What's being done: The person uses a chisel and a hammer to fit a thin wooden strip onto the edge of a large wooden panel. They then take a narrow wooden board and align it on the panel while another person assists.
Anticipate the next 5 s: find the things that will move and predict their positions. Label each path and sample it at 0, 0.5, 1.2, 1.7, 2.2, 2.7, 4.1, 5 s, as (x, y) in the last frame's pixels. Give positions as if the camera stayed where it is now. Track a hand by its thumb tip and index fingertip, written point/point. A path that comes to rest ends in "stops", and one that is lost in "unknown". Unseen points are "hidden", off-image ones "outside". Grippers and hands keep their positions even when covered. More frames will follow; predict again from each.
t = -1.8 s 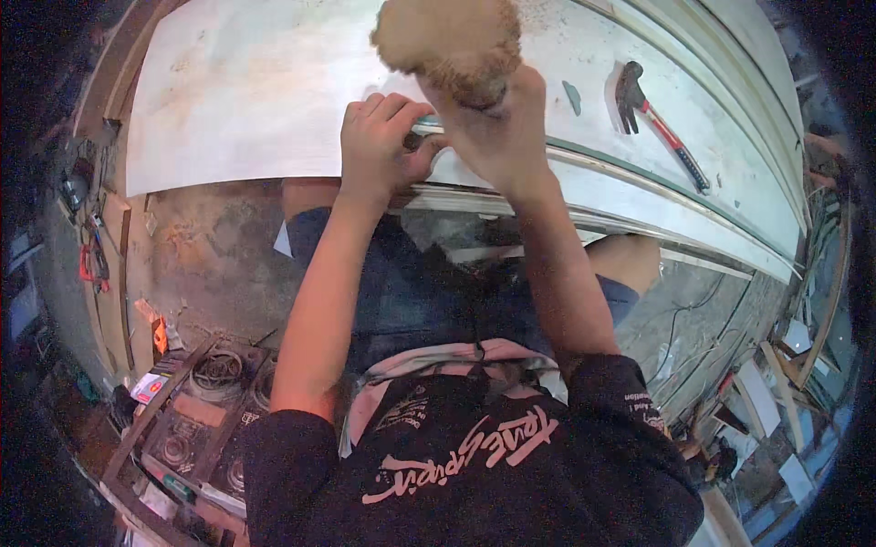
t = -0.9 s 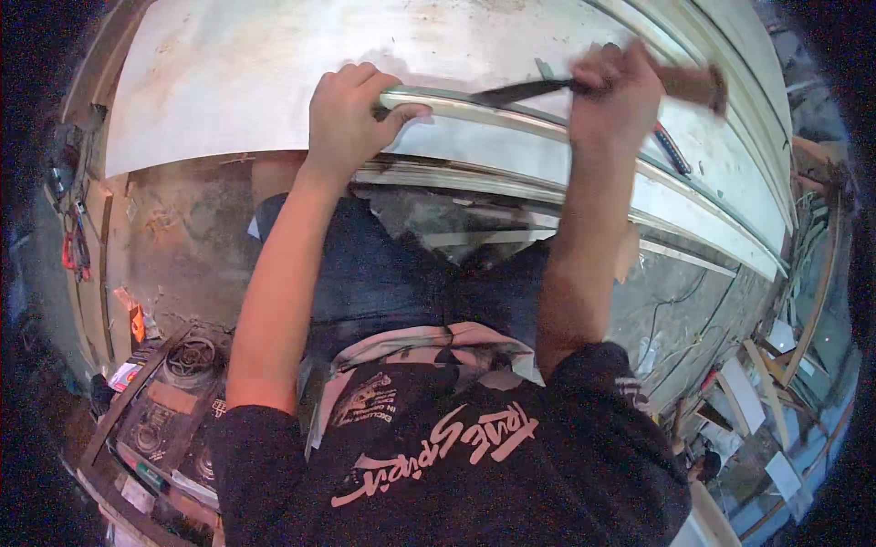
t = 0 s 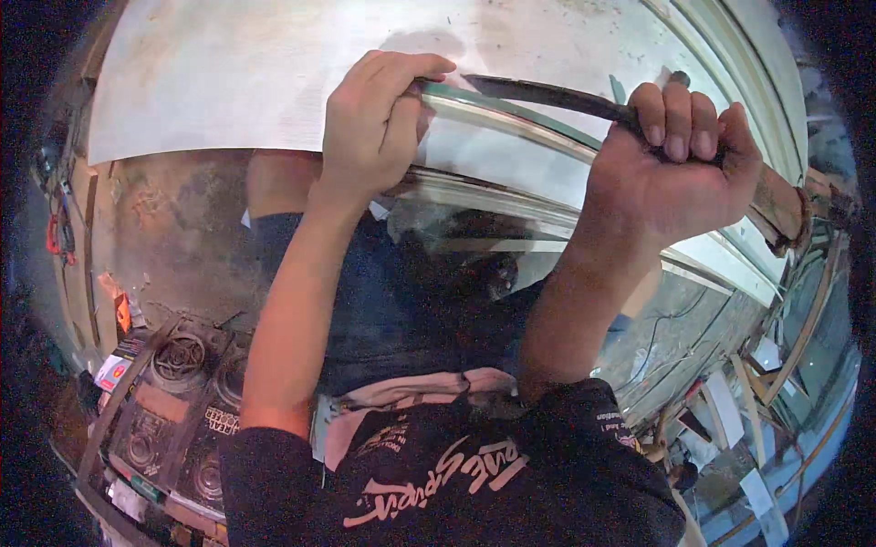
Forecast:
chisel with wooden handle: (643, 120) (636, 133) (639, 140) (624, 152) (641, 195) (633, 161) (649, 118) (629, 95)
claw hammer with red and blue handle: (677, 82) (677, 82) (677, 82) (677, 82) (677, 82) (677, 82) (813, 298) (835, 284)
long wooden strip with green edging: (582, 144) (568, 134) (563, 135) (657, 213) stops
left hand: (412, 87)/(441, 62) (401, 90)/(438, 66) (413, 85)/(434, 67) (497, 124)/(522, 71) (612, 154)/(605, 145) (611, 132)/(606, 122) (577, 97)/(579, 82) (565, 70)/(560, 59)
right hand: (751, 121)/(724, 155) (737, 134)/(722, 176) (730, 135)/(719, 179) (735, 160)/(711, 204) (746, 201)/(715, 235) (731, 142)/(717, 153) (811, 308)/(792, 285) (828, 291)/(810, 286)

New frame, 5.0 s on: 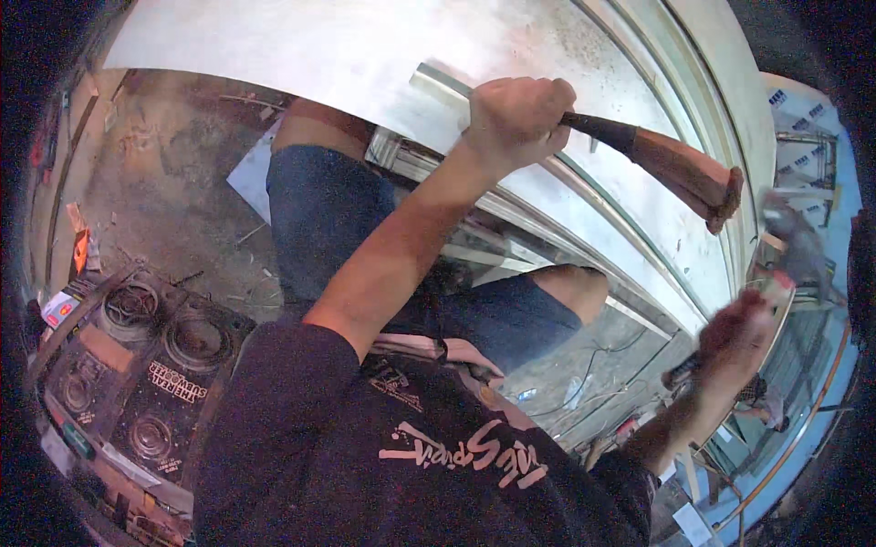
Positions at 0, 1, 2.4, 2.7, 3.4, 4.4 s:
chisel with wooden handle: (609, 133) (603, 110) (606, 66) (550, 14) outside (695, 185)
claw hammer with red and blue handle: (766, 294) (641, 192) hidden (539, 116) (539, 116) hidden
left hand: (564, 106)/(564, 96) (536, 119)/(533, 64) (580, 62)/(550, 63) (574, 21)/(530, 24) (447, 17)/outside (360, 91)/(334, 91)
right hand: (762, 307)/(743, 303) (640, 140)/(635, 156) (760, 48)/(748, 47) outside outside (745, 151)/(747, 151)

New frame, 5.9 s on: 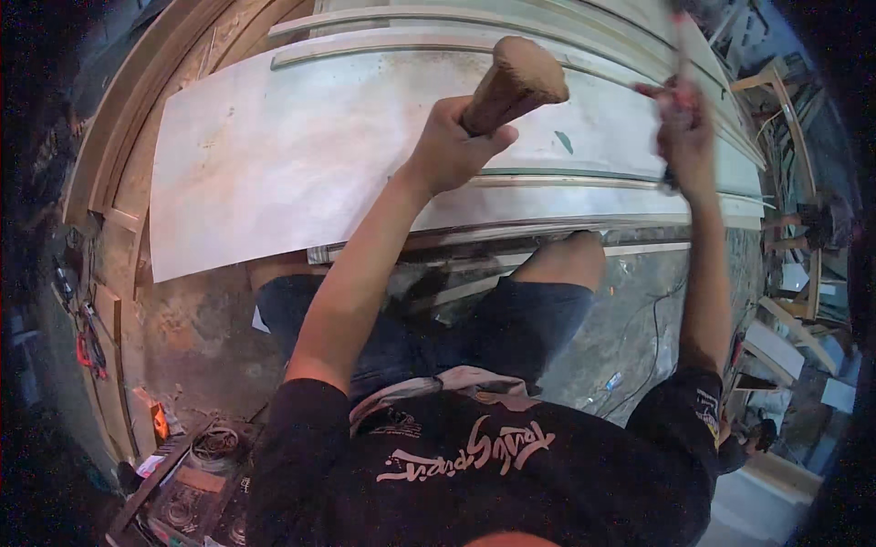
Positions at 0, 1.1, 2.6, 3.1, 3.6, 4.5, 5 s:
chisel with wooden handle: (482, 112) (473, 115) (457, 113) (444, 114) (440, 121) (501, 133) (538, 160)
claw hammer with red and blue handle: (682, 82) (720, 157) (665, 166) (686, 159) (580, 146) (529, 125) (503, 117)
long wooden strip with green edging: (602, 182) (602, 182) (602, 182) (602, 182) (582, 188) (545, 172) (552, 167)
left hand: (514, 128)/(490, 132) (504, 135)/(485, 135) (489, 138)/(466, 138) (480, 141)/(447, 139) (445, 175)/(445, 154) (447, 182)/(447, 156) (456, 182)/(457, 155)
right hand: (662, 91)/(662, 84) (719, 152)/(712, 122) (676, 151)/(680, 139) (673, 135)/(675, 152) (569, 117)/(577, 152) (519, 100)/(533, 90) (570, 143)/(630, 160)

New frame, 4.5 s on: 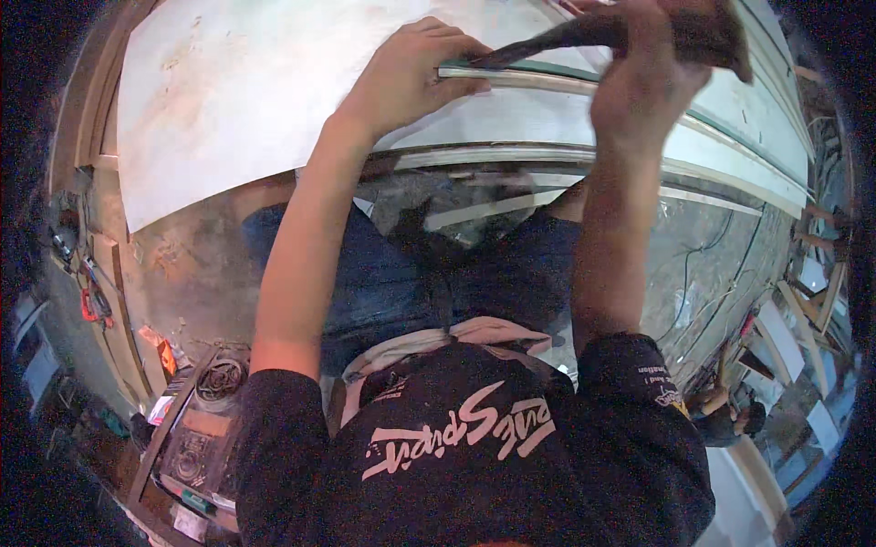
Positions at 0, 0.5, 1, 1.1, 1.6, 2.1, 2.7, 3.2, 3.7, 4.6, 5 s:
chisel with wooden handle: (595, 30) (611, 78) (600, 75) (602, 82) (609, 70) (296, 75) (305, 38) (612, 80) (602, 73) (578, 58) (601, 66)
claw hammer with red and blue handle: (617, 30) (582, 12) stops
long wooden strip with green edging: (671, 109) (675, 108) (713, 134) (730, 150) (717, 151) (704, 138) (689, 125) (650, 107) (620, 80) (547, 69) (639, 112)
left hand: (494, 83)/(496, 50) (506, 85)/(510, 51) (498, 82)/(499, 53) (494, 85)/(490, 58) (476, 84)/(461, 58) (469, 83)/(460, 64) (463, 86)/(447, 63) (475, 88)/(454, 63) (471, 86)/(459, 67) (442, 92)/(436, 67) (563, 72)/(562, 44)
right hand: outside (659, 70)/(721, 115) (658, 76)/(684, 97) (668, 81)/(683, 98) (682, 58)/(712, 89) (186, 107)/(166, 66) (277, 37)/(283, 7) (722, 96)/(708, 94) unknown

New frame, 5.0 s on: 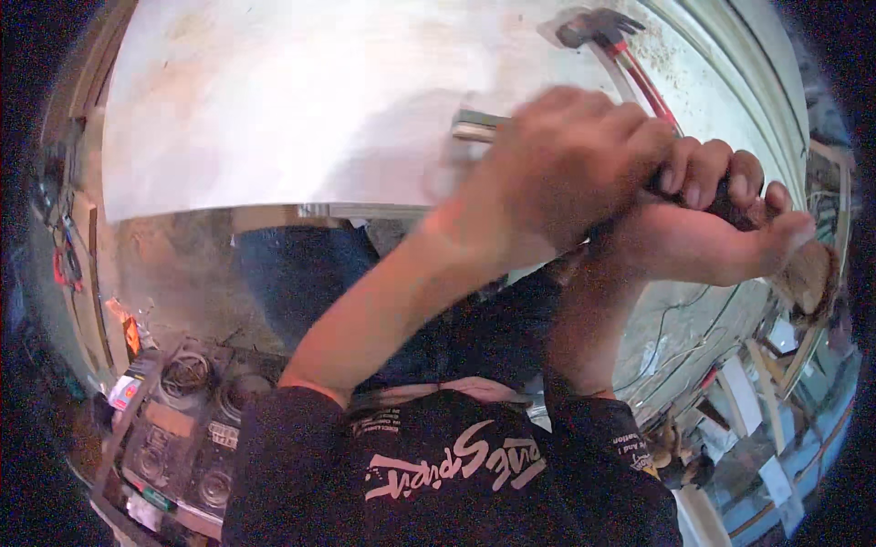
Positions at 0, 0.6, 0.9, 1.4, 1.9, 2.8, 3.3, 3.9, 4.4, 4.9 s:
chisel with wooden handle: (671, 185) (683, 149) (670, 140) (677, 126) (670, 120) (641, 105) (642, 77) (620, 113) (571, 54) (515, 37)
claw hammer with red and blue handle: (637, 75) (644, 85) (678, 96) (824, 324) hidden (836, 292) hidden hidden (765, 211) (671, 107)
left hand: (621, 164)/(632, 135) (639, 135)/(642, 121) (631, 133)/(621, 121) (630, 114)/(621, 112) (627, 114)/(614, 107) (609, 103)/(592, 99) (596, 86)/(576, 86) (583, 105)/(565, 98) (565, 73)/(548, 70) (544, 57)/(514, 82)
right hand: (810, 221)/(768, 183) (658, 115)/(665, 89) (682, 116)/(685, 111) (825, 352)/(813, 307) unknown

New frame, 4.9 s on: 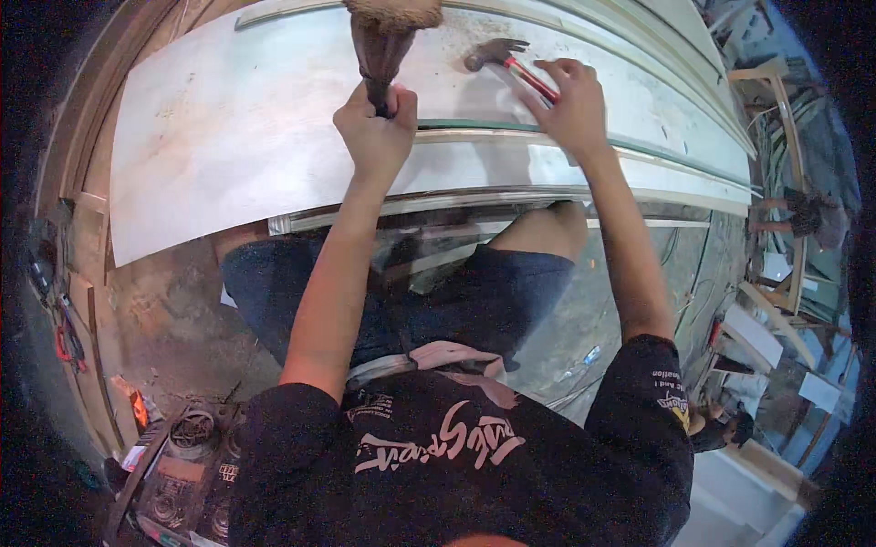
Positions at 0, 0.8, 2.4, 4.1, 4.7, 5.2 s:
chisel with wooden handle: (379, 75) (251, 64) (336, 75) (578, 39) (586, 111) (544, 100)
long wooden strip with green edging: (616, 145) (563, 145) (597, 151) (566, 143) (569, 146) (555, 142)
left hand: (406, 82)/(392, 104) (280, 48)/(264, 74) (454, 125)/(448, 122) (437, 160)/(441, 126) (441, 159)/(449, 128) (430, 162)/(438, 129)
right hand: (519, 99)/(535, 81) (480, 145)/(473, 130) (474, 149)/(472, 132) (644, 23)/(658, 33) (684, 122)/(690, 92) (630, 55)/(624, 67)

